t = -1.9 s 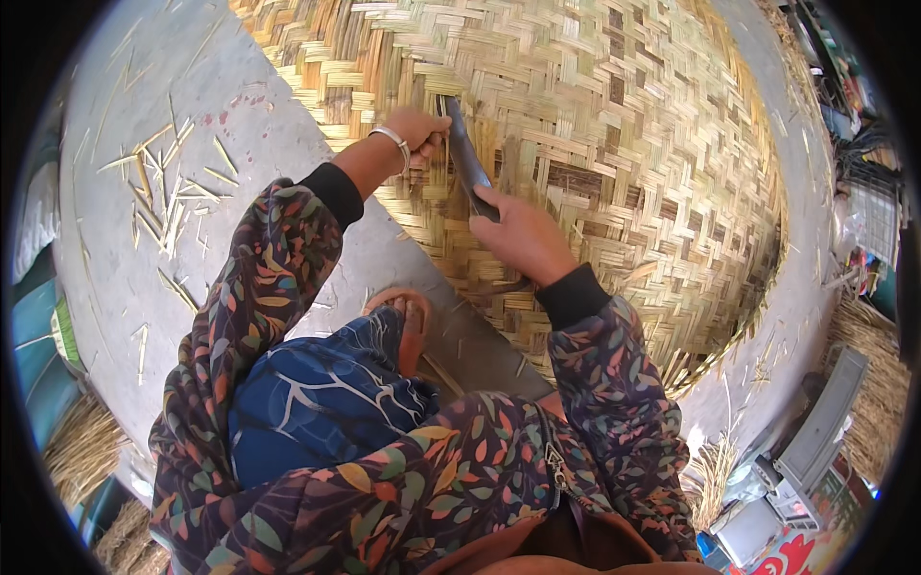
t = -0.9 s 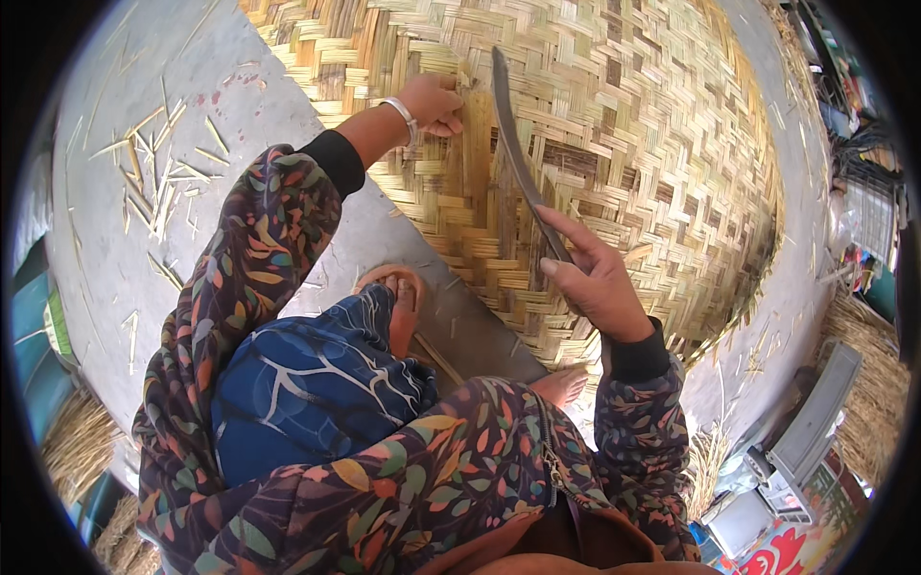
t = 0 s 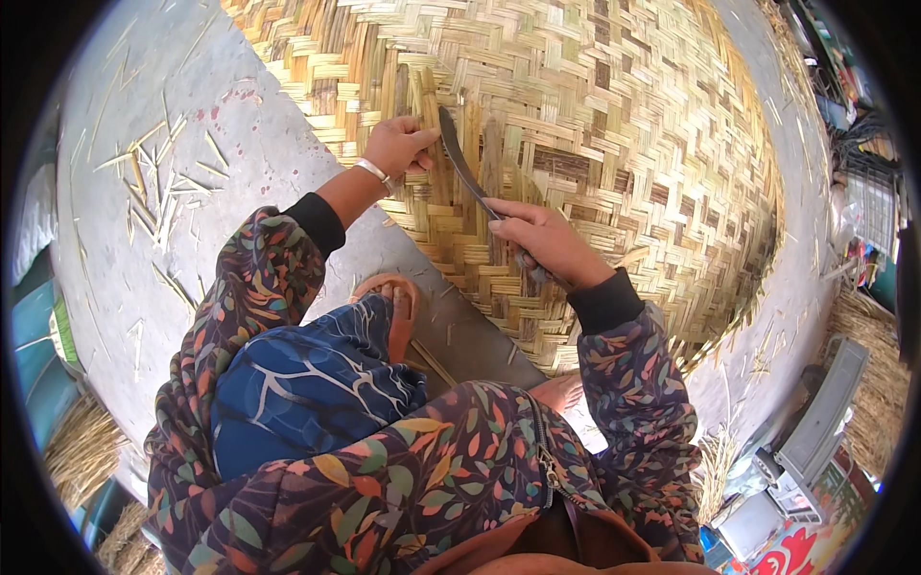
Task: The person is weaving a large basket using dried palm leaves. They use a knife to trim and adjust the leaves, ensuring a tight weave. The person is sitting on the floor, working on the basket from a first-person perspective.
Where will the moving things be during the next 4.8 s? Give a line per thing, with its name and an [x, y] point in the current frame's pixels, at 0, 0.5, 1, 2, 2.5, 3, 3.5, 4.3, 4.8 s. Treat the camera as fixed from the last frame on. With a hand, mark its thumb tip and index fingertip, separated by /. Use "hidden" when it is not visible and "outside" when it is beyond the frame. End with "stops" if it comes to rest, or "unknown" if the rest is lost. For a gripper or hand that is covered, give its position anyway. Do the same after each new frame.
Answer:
long curved metal knife: [473, 190] [468, 174] [462, 172] [508, 256] [542, 226] [483, 200] [480, 192] [479, 189] [528, 242]
left hand: [439, 131]/[432, 140] [441, 113]/[438, 126] [444, 134]/[438, 146] [446, 147]/[420, 144] [461, 132]/[459, 136] [449, 138]/[449, 145] [463, 146]/[456, 159] [461, 155]/[441, 164] [473, 142]/[464, 140]
right hand: [498, 227]/[487, 206] [470, 216]/[480, 188] [461, 204]/[467, 173] [537, 324]/[535, 283] [570, 295]/[556, 245] [506, 254]/[500, 230] [483, 243]/[492, 211] [480, 243]/[487, 208] [565, 331]/[550, 282]

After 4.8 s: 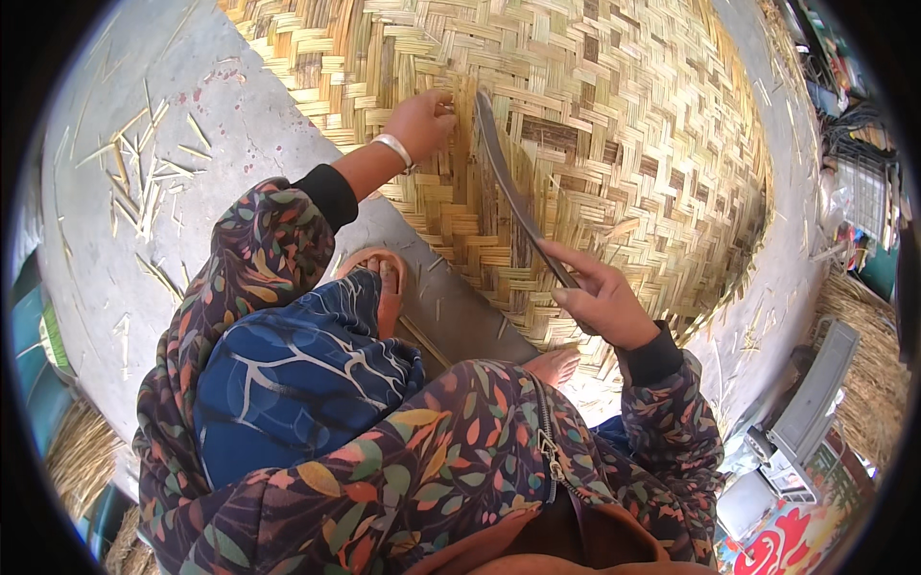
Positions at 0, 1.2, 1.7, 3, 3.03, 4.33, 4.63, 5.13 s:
long curved metal knife: [518, 208] [491, 183] [482, 177] [480, 172] [481, 173] [499, 210] [492, 195] [490, 188]
left hand: [459, 113]/[451, 112] [450, 113]/[449, 131] [450, 111]/[448, 130] [463, 143]/[434, 154] [463, 143]/[434, 153] [463, 153]/[455, 166] [470, 144]/[463, 159] [471, 152]/[463, 167]
right hand: [558, 298]/[542, 249] [516, 227]/[503, 204] [501, 229]/[498, 196] [480, 221]/[485, 185] [480, 222]/[485, 185] [521, 265]/[512, 240] [505, 254]/[507, 224] [492, 240]/[501, 205]

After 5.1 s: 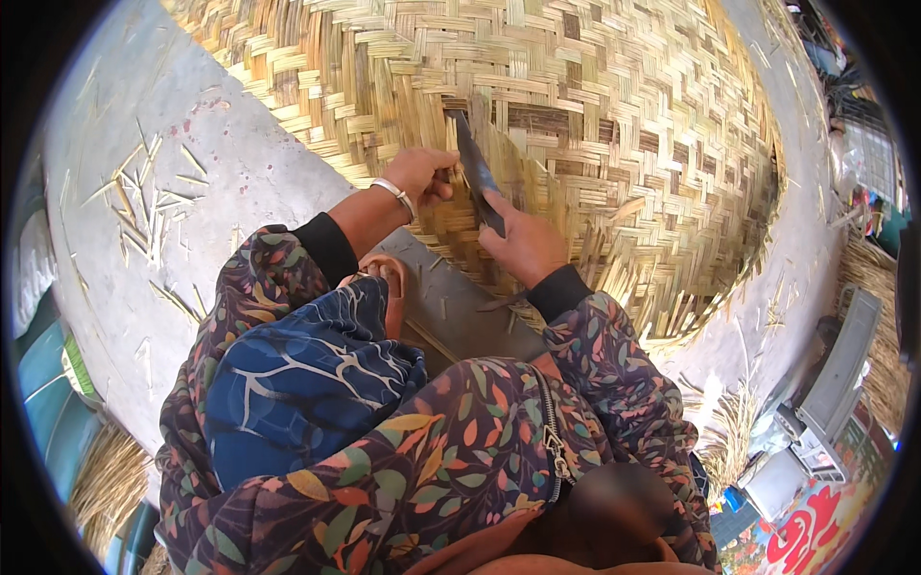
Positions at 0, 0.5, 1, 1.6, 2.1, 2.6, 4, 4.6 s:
long curved metal knife: [479, 181] [479, 179] [536, 247] [523, 183] [514, 175] [510, 161] [512, 176] [436, 59]
left hand: [456, 147]/[450, 163] [464, 165]/[434, 169] [452, 141]/[440, 134] [460, 114]/[450, 97] [463, 123]/[447, 120] [498, 314]/[497, 315] [446, 140]/[437, 142] [466, 303]/[451, 296]
right hand: [486, 233]/[493, 197] [486, 237]/[491, 198] [581, 318]/[569, 265] [582, 242]/[561, 194] [559, 221]/[546, 185] [551, 211]/[541, 175] [554, 216]/[540, 183] [522, 156]/[505, 83]

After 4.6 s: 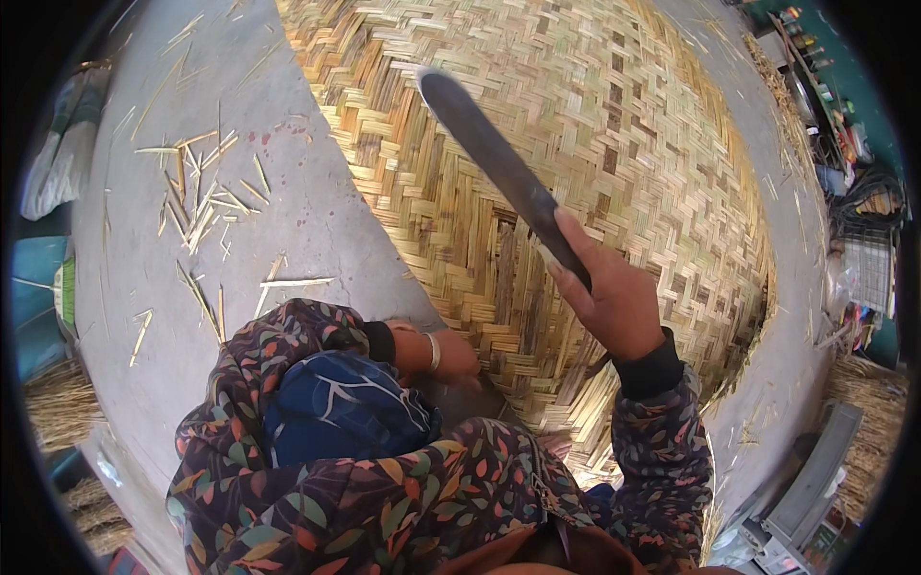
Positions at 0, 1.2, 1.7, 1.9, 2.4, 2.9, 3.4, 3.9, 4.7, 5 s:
long curved metal knife: [518, 184] [587, 238] [700, 357] [732, 409] [673, 475] [675, 454] [658, 421] [640, 427] [618, 400] [607, 418]
left hand: [472, 384]/[459, 375] [452, 380]/[447, 373] [442, 374]/[451, 368] [443, 375]/[445, 363] unknown
right hand: [560, 277]/[563, 219] [576, 294]/[598, 262] [675, 404]/[701, 380] [696, 444]/[718, 430] [650, 480]/[661, 477] [649, 472]/[670, 465] [634, 441]/[656, 427] [631, 431]/[644, 418] [596, 445]/[618, 422] [589, 453]/[609, 431]

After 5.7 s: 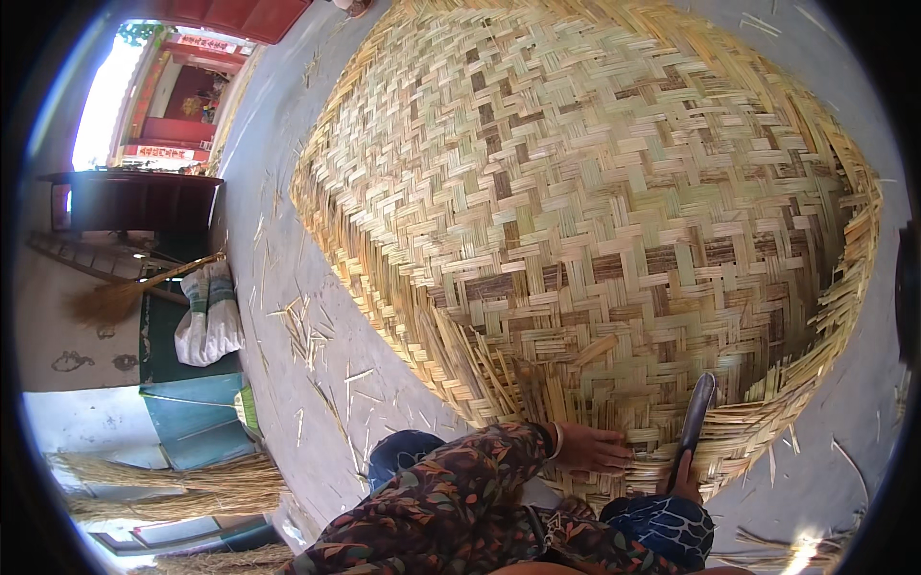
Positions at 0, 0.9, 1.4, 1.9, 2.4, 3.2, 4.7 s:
long curved metal knife: [689, 431] [688, 448] [685, 568] [721, 526] [681, 450] [480, 399] [491, 344]
left hand: [588, 477]/[622, 469] [582, 467]/[624, 459] [587, 468]/[627, 464] [587, 470]/[627, 464] [573, 467]/[600, 470] [482, 305]/[486, 309] [479, 305]/[481, 318]
right hand: [664, 479]/[689, 450] [666, 499]/[690, 472] outside/[702, 570] [687, 541]/[741, 511] [655, 507]/[689, 461] [503, 448]/[501, 413] [494, 376]/[504, 349]

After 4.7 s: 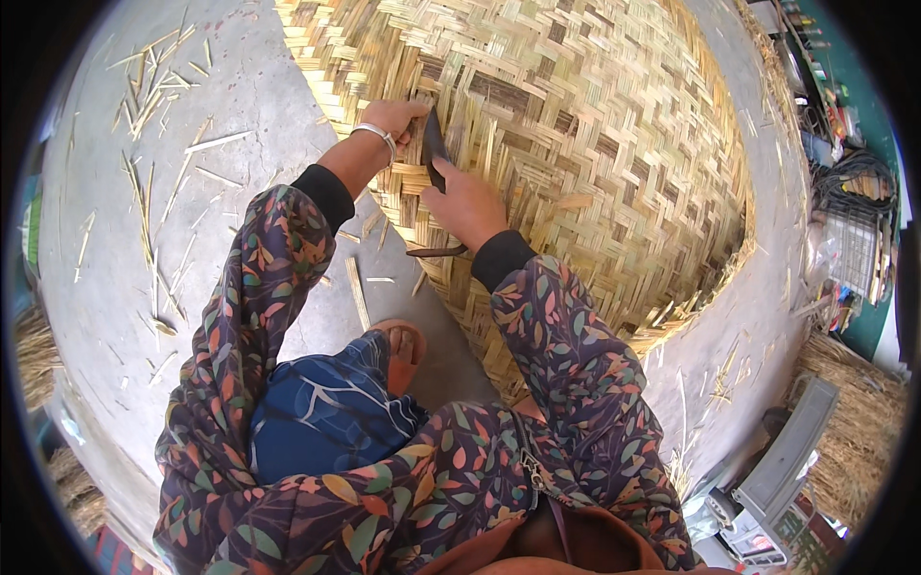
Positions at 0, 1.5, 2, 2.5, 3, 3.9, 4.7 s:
long curved metal knife: [435, 152] [458, 216] [452, 172] [445, 175] [444, 173] [444, 176] [465, 193]
left hand: [426, 103]/[416, 120] [432, 118]/[432, 126] [428, 113]/[422, 118] [434, 107]/[426, 121] [431, 115]/[423, 125] [432, 120]/[405, 122] [439, 125]/[415, 125]
right hand: [431, 193]/[441, 166] [488, 283]/[475, 238] [465, 212]/[461, 190] [444, 221]/[452, 197] [442, 223]/[451, 195] [442, 225]/[449, 197] [472, 248]/[476, 214]

